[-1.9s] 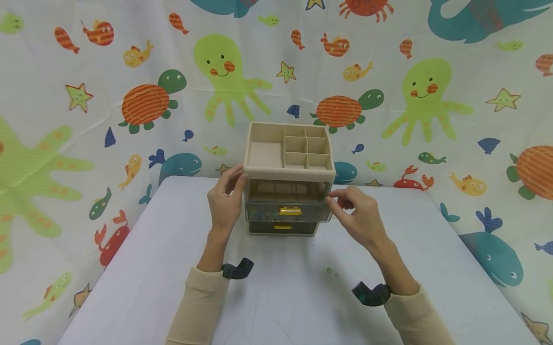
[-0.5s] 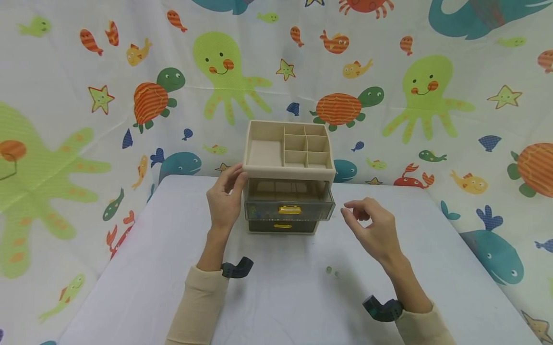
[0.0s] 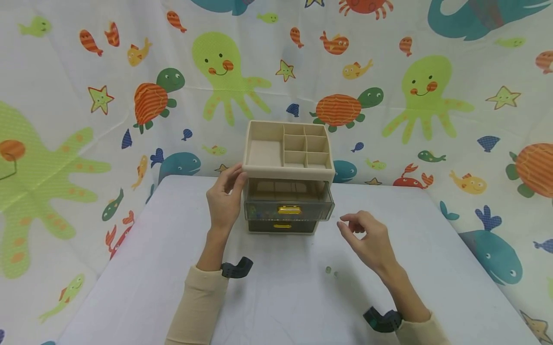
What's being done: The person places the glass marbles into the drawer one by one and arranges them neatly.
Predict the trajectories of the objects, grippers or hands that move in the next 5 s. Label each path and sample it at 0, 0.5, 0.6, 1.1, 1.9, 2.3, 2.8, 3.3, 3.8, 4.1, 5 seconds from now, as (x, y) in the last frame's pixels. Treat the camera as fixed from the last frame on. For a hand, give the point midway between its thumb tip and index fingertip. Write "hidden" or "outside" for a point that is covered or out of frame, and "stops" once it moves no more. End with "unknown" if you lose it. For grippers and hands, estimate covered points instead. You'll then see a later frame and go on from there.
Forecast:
small glass marble: (328, 269) (328, 269) (328, 269) (328, 269) (328, 269) (328, 269) (329, 270) (328, 270) (331, 265) (332, 261) (339, 246)
right hand: (337, 225) (334, 234) (334, 236) (333, 246) (329, 259) (326, 267) (325, 271) (325, 272) (328, 268) (330, 265) (335, 250)

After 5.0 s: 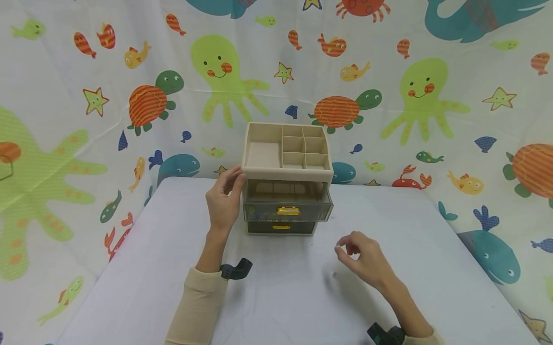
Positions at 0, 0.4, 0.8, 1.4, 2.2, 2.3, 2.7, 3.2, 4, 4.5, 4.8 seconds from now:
small glass marble: (337, 246) (337, 239) (338, 228) (335, 205) (327, 198) (327, 198) hidden hidden hidden hidden hidden
right hand: (333, 250) (334, 243) (335, 232) (332, 210) (323, 201) (323, 201) (324, 202) (332, 205) (336, 223) (336, 236) (336, 243)

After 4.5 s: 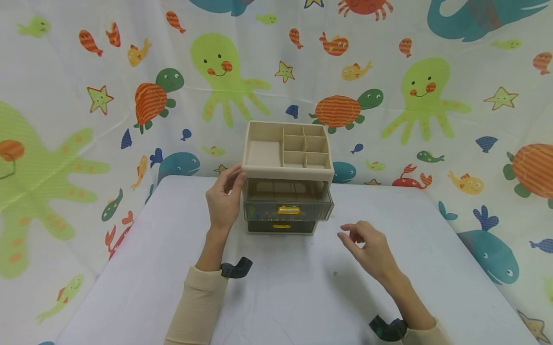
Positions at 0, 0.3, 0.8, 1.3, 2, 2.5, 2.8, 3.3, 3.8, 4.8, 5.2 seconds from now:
small glass marble: (334, 273) (334, 273) (334, 273) (334, 273) (335, 275) (335, 276) (335, 276) (336, 272) (335, 262) (339, 243) (339, 236)
right hand: (336, 235) (336, 243) (336, 251) (332, 262) (330, 273) (331, 278) (331, 279) (332, 275) (332, 266) (337, 247) (337, 241)

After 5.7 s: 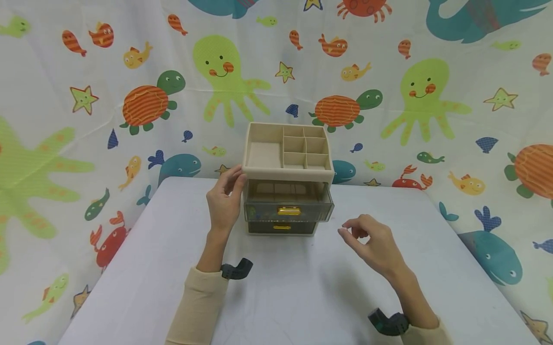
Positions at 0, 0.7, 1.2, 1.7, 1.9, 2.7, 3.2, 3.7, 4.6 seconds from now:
small glass marble: (340, 228) (335, 204) (328, 195) (324, 195) (322, 195) hidden hidden hidden hidden
right hand: (338, 232) (333, 209) (324, 198) (321, 197) (320, 197) (321, 199) (324, 205) stops

